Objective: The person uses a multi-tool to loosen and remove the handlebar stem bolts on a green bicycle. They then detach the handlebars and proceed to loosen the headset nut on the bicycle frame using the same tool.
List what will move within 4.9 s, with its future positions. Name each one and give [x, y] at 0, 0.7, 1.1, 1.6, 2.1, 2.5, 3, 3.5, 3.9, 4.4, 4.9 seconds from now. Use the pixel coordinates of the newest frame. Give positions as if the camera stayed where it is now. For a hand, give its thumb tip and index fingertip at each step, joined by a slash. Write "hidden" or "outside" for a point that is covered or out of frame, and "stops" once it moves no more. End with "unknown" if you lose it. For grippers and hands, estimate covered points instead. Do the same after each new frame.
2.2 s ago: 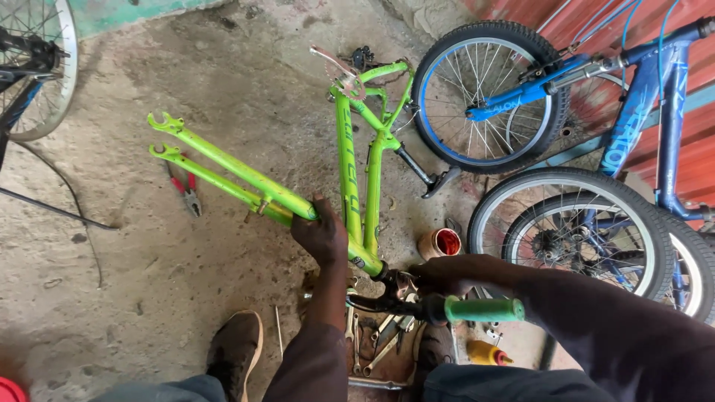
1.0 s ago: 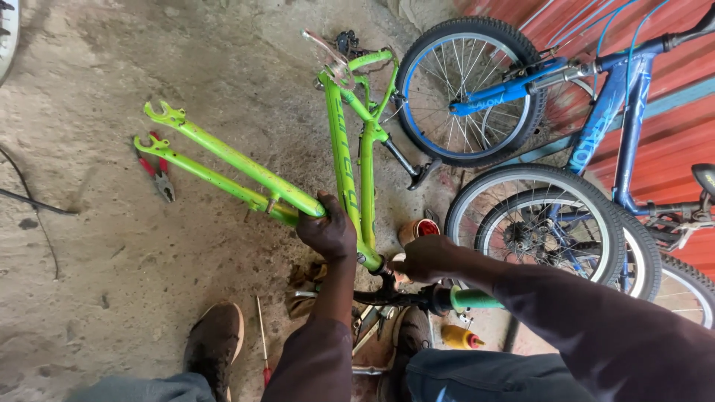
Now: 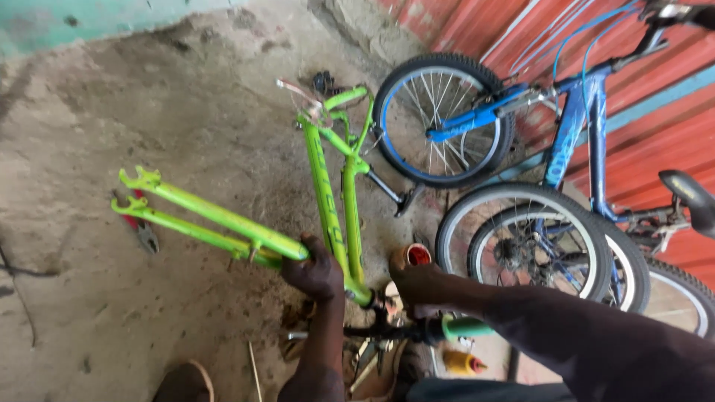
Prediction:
folding hex key multi-tool: [393, 298] [393, 295] [391, 295] [414, 297] [392, 296] [397, 296] [396, 295] [404, 285] [400, 287] [400, 281] [391, 290]
right hand: [412, 291]/[399, 277] [410, 310]/[414, 299] [396, 294]/[405, 291] [396, 284]/[414, 297] [412, 309]/[416, 304] [401, 318]/[409, 296] [416, 296]/[407, 285] [409, 294]/[402, 285] [408, 295]/[402, 288] [406, 297]/[401, 290] [411, 295]/[408, 290]

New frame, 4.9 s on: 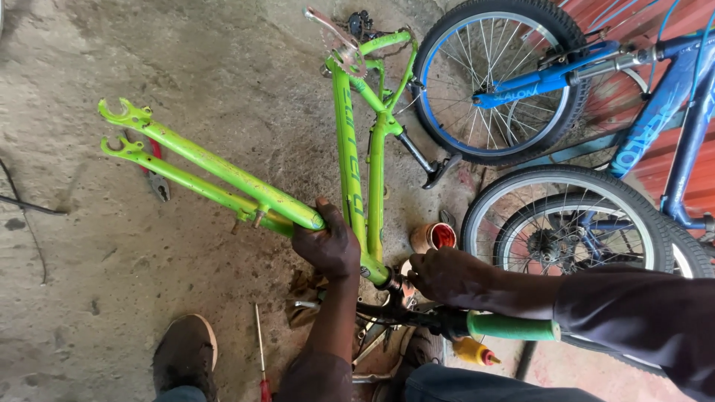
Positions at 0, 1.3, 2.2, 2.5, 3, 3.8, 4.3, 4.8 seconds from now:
right hand: [432, 282]/[429, 276] [416, 265]/[416, 269] [420, 282]/[411, 276] [415, 271]/[415, 266] [416, 279]/[420, 273] [411, 273]/[412, 272] [415, 278]/[415, 273] [406, 275]/[414, 267]

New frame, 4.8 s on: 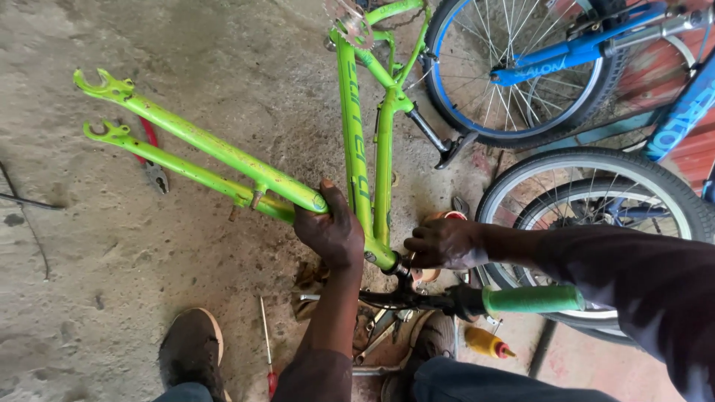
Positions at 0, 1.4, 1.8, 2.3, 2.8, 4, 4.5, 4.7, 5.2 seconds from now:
green bicycle frame with fork and handlebars: [359, 168] [353, 170] [352, 171] [354, 170] [359, 171] [358, 153] [356, 151] [353, 149] [350, 149]
folding hex key multi-tool: [416, 258] [412, 258] [410, 259] [417, 261] [438, 245] [435, 250] [439, 257] [429, 255] [417, 249]
left hand: [321, 185]/[335, 202] [320, 183]/[334, 200] [317, 183]/[333, 198] [317, 183]/[331, 199] [318, 183]/[328, 196] [307, 158]/[327, 174] [306, 160]/[326, 180] stops
right hand: [413, 265]/[422, 257] [417, 263]/[419, 261] [417, 264]/[419, 260] [417, 267]/[414, 246] [428, 260]/[426, 237] [426, 256]/[425, 245] [428, 258]/[425, 248] [429, 256]/[422, 249] [422, 248]/[421, 246]

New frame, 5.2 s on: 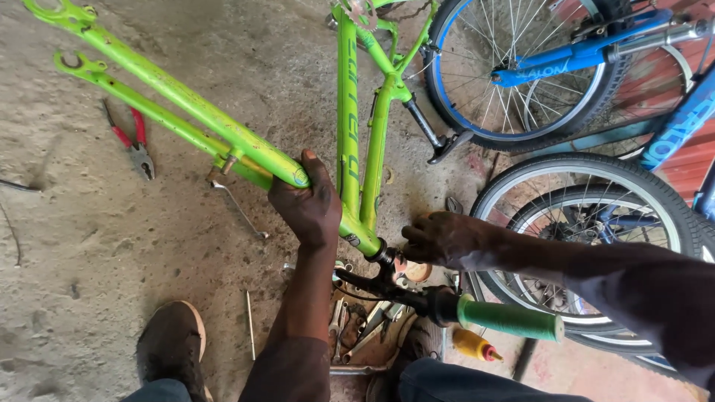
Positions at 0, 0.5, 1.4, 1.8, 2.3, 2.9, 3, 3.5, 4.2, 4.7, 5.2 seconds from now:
green bicycle frame with fork and handlebars: [347, 147] [345, 149] [344, 153] [345, 155] [342, 154] [344, 158] stops
folding hex key multi-tool: [411, 254] [409, 256] [406, 257] [412, 261] [433, 269] [417, 269] [415, 270] [421, 266] [417, 266] [429, 275] [429, 277]
right hand: [417, 253]/[416, 251] [409, 256]/[414, 251] [402, 257]/[422, 263] [401, 267]/[418, 273] [436, 288]/[428, 254] [421, 277]/[427, 263] [420, 278]/[424, 268] [409, 285]/[431, 271] [426, 282]/[436, 278] [414, 255]/[420, 278] [405, 255]/[428, 276]

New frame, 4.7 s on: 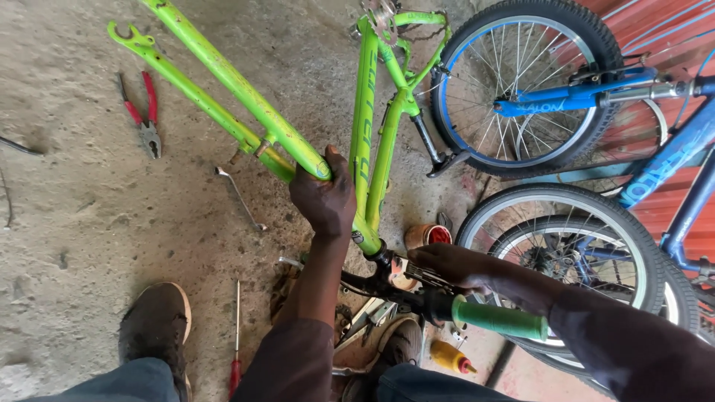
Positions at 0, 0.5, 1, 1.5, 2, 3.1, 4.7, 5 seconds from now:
folding hex key multi-tool: [427, 275] [426, 276] [410, 265] [421, 263] [430, 262] [418, 263] [431, 271] [418, 261]
right hand: [415, 254]/[418, 277] [407, 253]/[425, 276] [408, 288]/[417, 259] [422, 268]/[423, 264] [416, 247]/[434, 264] [423, 270]/[427, 254] [436, 283]/[423, 254] [430, 278]/[406, 257]

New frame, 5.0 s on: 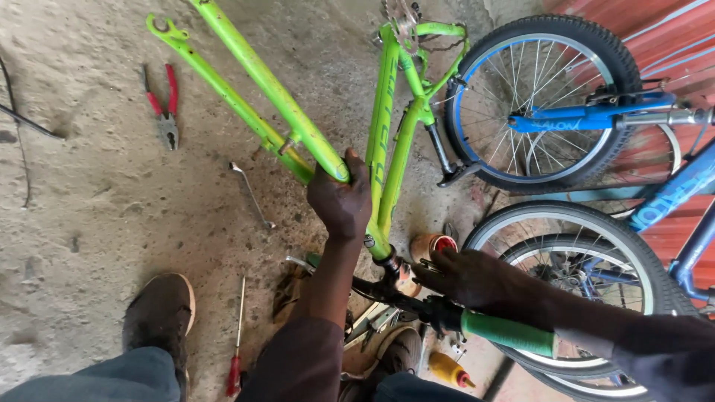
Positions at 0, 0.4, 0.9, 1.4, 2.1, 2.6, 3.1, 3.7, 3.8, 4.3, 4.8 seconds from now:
folding hex key multi-tool: [427, 267] [405, 265] [430, 255] [435, 259] [417, 266] [414, 267] [423, 266] [437, 280] [437, 279] [432, 271] [407, 265]
right hand: [439, 285]/[415, 262] [412, 285]/[424, 284] [429, 249]/[418, 241] [435, 265]/[428, 249] [423, 270]/[422, 259] [410, 265]/[421, 285] [434, 281]/[432, 265] [429, 261]/[432, 281] [425, 264]/[438, 279] [421, 249]/[432, 274] [408, 264]/[421, 259]

